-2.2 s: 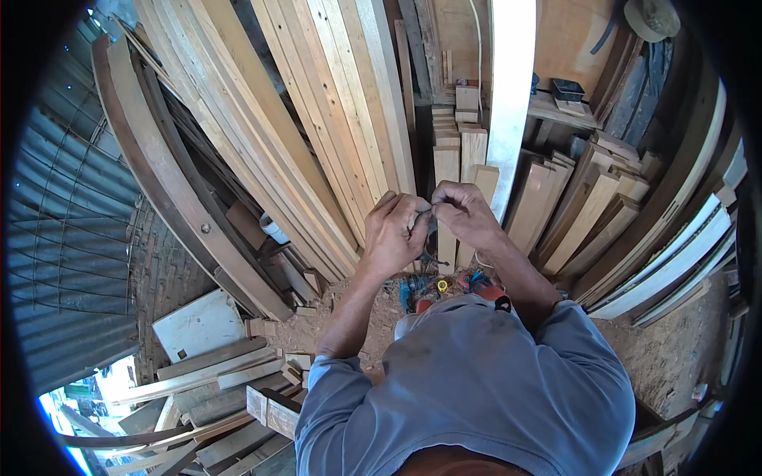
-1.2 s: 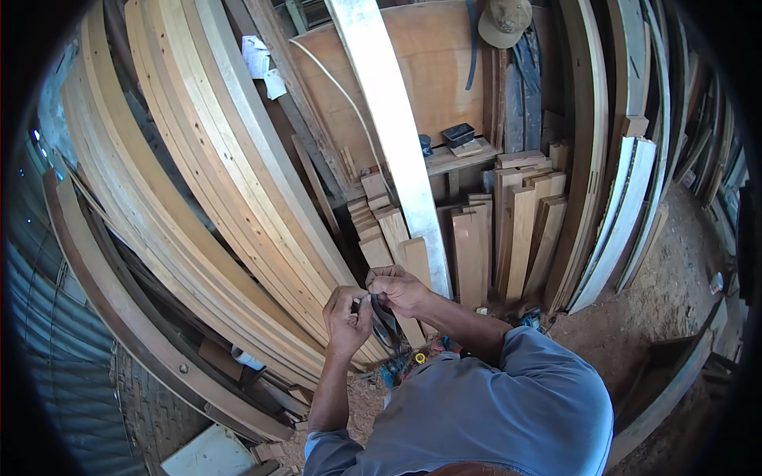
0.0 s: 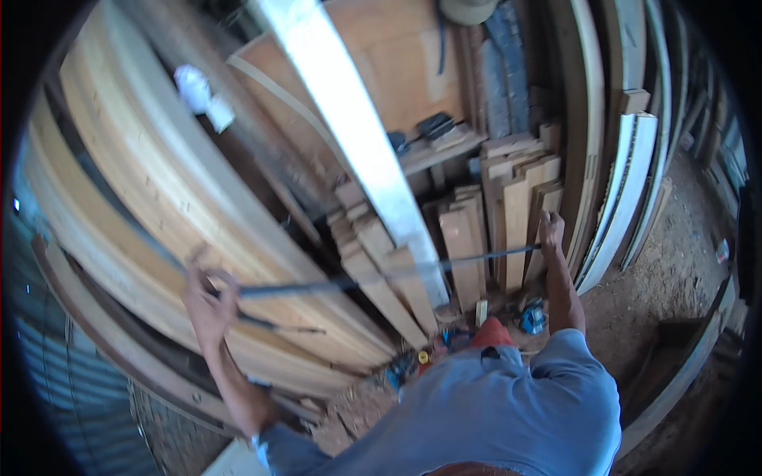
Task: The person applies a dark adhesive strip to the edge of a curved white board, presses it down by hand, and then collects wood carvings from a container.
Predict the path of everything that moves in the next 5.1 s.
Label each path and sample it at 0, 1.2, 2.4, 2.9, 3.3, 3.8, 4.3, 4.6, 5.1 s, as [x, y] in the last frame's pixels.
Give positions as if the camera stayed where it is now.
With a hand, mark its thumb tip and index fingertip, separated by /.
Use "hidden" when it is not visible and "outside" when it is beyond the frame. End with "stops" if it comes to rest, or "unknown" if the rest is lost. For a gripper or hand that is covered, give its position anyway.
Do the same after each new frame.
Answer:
dark rubber strip: [357, 281] [389, 160] [388, 157] [390, 161] [385, 161] [437, 207] [367, 264] [304, 270] [202, 337]
dark rubber strip: [442, 42] [442, 42] [421, 21] [412, 42] [472, 72] [457, 166] [388, 226] [352, 198] [323, 280]
left hand: [233, 272]/[212, 249] [361, 142]/[351, 135] [359, 140]/[356, 138] [360, 138]/[356, 137] [368, 144]/[363, 147] [455, 189]/[450, 168] [359, 211]/[353, 165] [310, 226]/[299, 219] [160, 300]/[172, 303]
right hand: [543, 209]/[542, 218] [485, 64]/[480, 53] [421, 30]/[422, 27] [420, 92]/[421, 87] [479, 65]/[471, 54] [425, 99]/[412, 96] [411, 203]/[403, 183] [391, 190]/[397, 198] [468, 200]/[472, 193]

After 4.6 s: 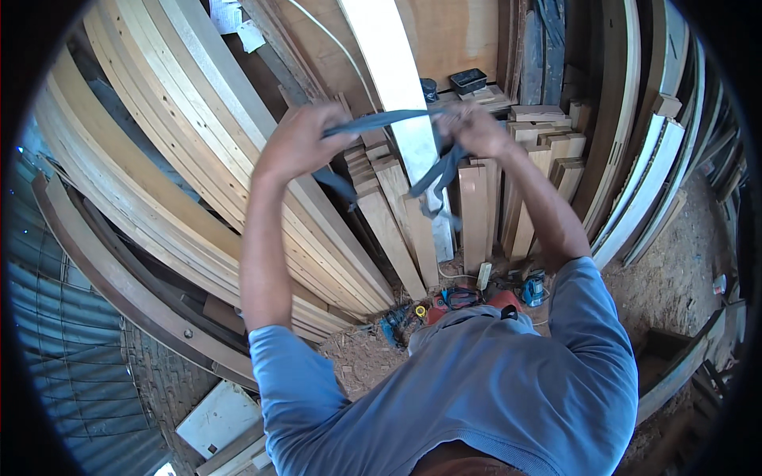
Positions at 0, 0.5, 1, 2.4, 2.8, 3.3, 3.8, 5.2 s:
dark rubber strip: [336, 183] [208, 253] [334, 248] [280, 279] [402, 247] [453, 121] [446, 83] [423, 62]
dark rubber strip: [399, 117] [358, 190] [456, 154] [397, 171] [421, 253] [502, 98] outside [495, 20]
left hand: [350, 138]/[339, 131] [168, 210]/[181, 214] [340, 198]/[327, 150] [248, 227]/[246, 237] [417, 209]/[405, 216] [412, 79]/[411, 84] [399, 33]/[400, 27] [397, 38]/[393, 36]
right hand: [434, 120]/[437, 131] [505, 149]/[509, 144] [444, 119]/[427, 115] [541, 115]/[540, 125] [410, 222]/[418, 213] [521, 42]/[515, 43] outside [535, 19]/[536, 18]

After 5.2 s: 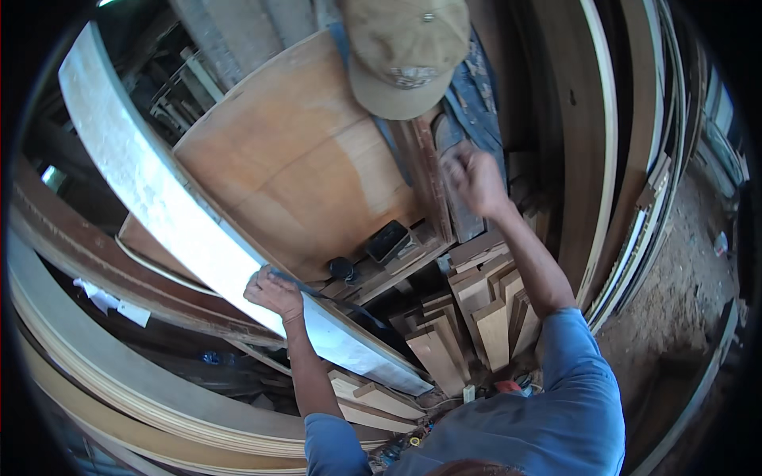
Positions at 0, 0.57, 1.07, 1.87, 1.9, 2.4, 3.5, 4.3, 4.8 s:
dark rubber strip: [312, 290] [307, 288] [309, 288] [316, 393] [317, 402] [297, 461] outside outside outside
left hand: [269, 273]/[266, 266] [268, 274]/[263, 267] [272, 276]/[265, 263] [240, 396]/[227, 388] [225, 405]/[211, 397] [161, 468]/[164, 466] outside outside outside
right hand: [447, 163]/[447, 159] [466, 101]/[475, 98] [475, 151]/[481, 144] [365, 394]/[363, 385] [371, 400]/[372, 395] [457, 419]/[460, 413] [501, 338]/[508, 343] [442, 390]/[433, 374] [435, 387]/[431, 377]

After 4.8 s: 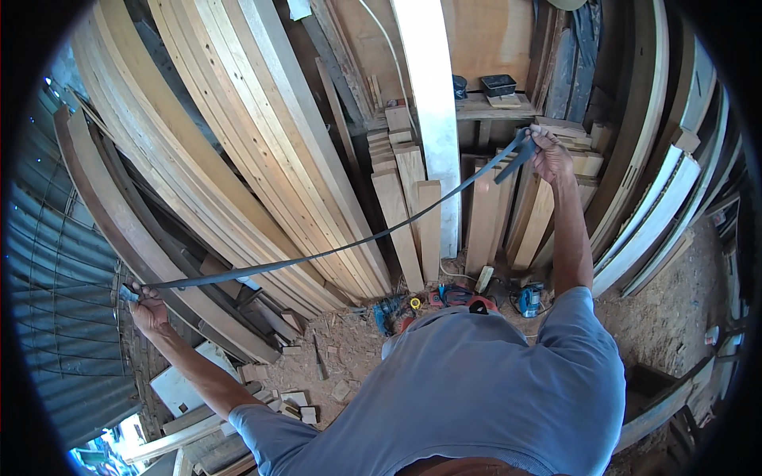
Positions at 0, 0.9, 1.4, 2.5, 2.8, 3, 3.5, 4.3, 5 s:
dark rubber strip: [351, 245] [347, 233] [340, 231] [384, 240] [427, 208] [462, 183] [500, 126] [481, 113] [484, 113]
left hand: [130, 294]/[130, 280] [130, 286]/[131, 275] [130, 292]/[129, 281] [200, 224]/[202, 217] [339, 129]/[339, 134] [386, 72]/[381, 82] [430, 28]/[420, 18] [435, 53]/[433, 37] [437, 53]/[428, 37]
right hand: [535, 132]/[533, 126] [549, 135]/[548, 130] [534, 130]/[533, 125] [528, 162]/[525, 160] [517, 180]/[519, 175] [539, 181]/[539, 178] [588, 94]/[586, 95] [570, 28]/[577, 28] [599, 29]/[598, 28]

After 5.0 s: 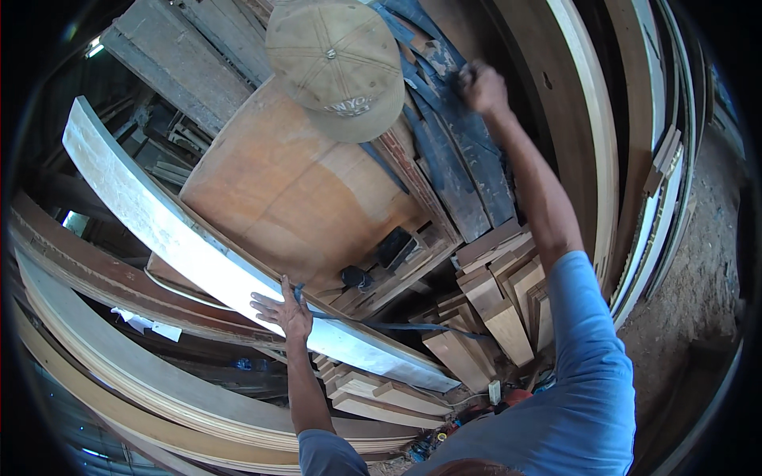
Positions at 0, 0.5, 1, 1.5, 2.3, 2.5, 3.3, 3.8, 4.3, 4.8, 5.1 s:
dark rubber strip: hidden hidden hidden hidden hidden hidden hidden hidden hidden [431, 120] [463, 136]
wide dark rubber strip: [458, 74] [438, 35] [446, 28] [436, 24] [414, 9] [438, 4] [497, 75] [451, 12] hidden hidden hidden
right hand: [465, 76]/[463, 74] [456, 46]/[455, 40] [474, 35]/[475, 30] [454, 34]/[451, 22] outside/[422, 5] outside outside [472, 43]/[482, 29] [436, 122]/[436, 123] [430, 119]/[431, 115] [455, 134]/[453, 127]

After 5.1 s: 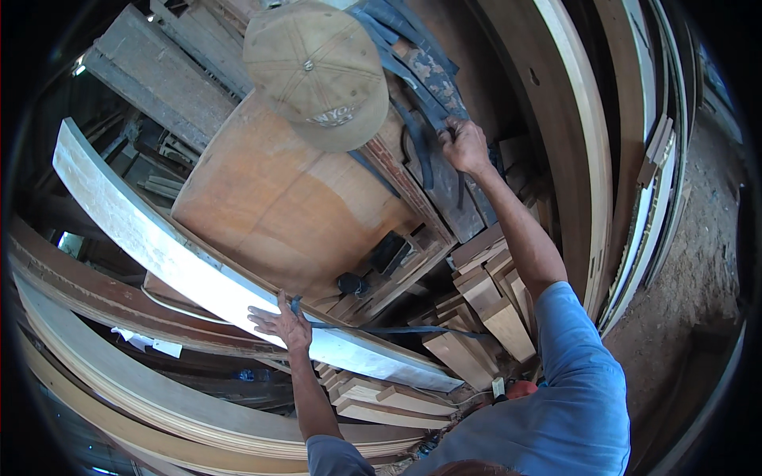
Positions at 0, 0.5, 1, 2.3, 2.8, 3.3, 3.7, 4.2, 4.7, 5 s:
dark rubber strip: [387, 330] [391, 330] [395, 331] outside outside outside outside outside outside outside
dark rubber strip: [452, 137] [446, 151] [465, 228] [289, 474] outside [328, 417] outside outside outside outside
left hand: [295, 315]/[279, 292] [294, 315]/[279, 292] [293, 310]/[277, 291] [322, 451]/[322, 449] [294, 475]/[297, 475] outside outside outside outside outside
right hand: [444, 134]/[442, 127] [473, 193]/[473, 187] [487, 293]/[486, 291] outside outside unknown

